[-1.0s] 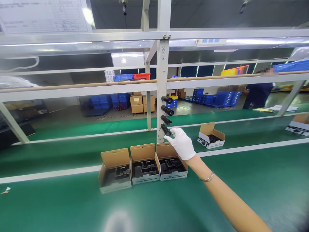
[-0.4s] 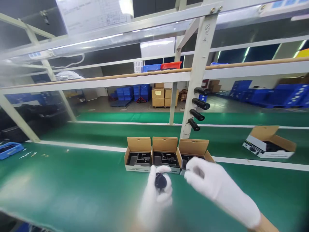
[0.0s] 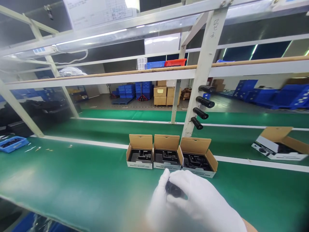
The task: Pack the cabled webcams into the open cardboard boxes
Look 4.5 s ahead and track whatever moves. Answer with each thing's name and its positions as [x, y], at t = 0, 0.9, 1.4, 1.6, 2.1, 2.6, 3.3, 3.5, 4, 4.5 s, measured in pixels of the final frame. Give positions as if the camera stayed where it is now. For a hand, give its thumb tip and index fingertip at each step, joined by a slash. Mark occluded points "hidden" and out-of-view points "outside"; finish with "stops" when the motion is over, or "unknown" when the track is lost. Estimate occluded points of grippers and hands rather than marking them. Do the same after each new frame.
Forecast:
black cabled webcam: [174, 189] [182, 172] [175, 148] [172, 152] [167, 152] [169, 153] [169, 158] [172, 160] [170, 158] [170, 158]
open cardboard box: [198, 159] [198, 159] [198, 159] [198, 159] [198, 159] [198, 159] [198, 159] [199, 157] [216, 141] outside
left hand: [168, 169]/[176, 179] [172, 207]/[184, 216] unknown
right hand: [172, 194]/[173, 192] [186, 180]/[179, 165] [177, 151]/[175, 146] [174, 152]/[172, 150] [168, 159]/[166, 151] [174, 152]/[171, 146] [172, 162]/[174, 162] [192, 165]/[195, 167] [214, 154]/[218, 156] [190, 157]/[191, 160]

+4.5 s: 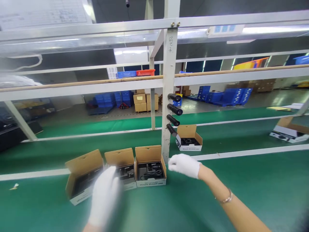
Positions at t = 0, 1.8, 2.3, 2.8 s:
open cardboard box: [122, 169] hidden [158, 173] [158, 173]
open cardboard box: [85, 177] hidden [137, 161] [137, 161]
right hand: [170, 166]/[172, 168] outside unknown

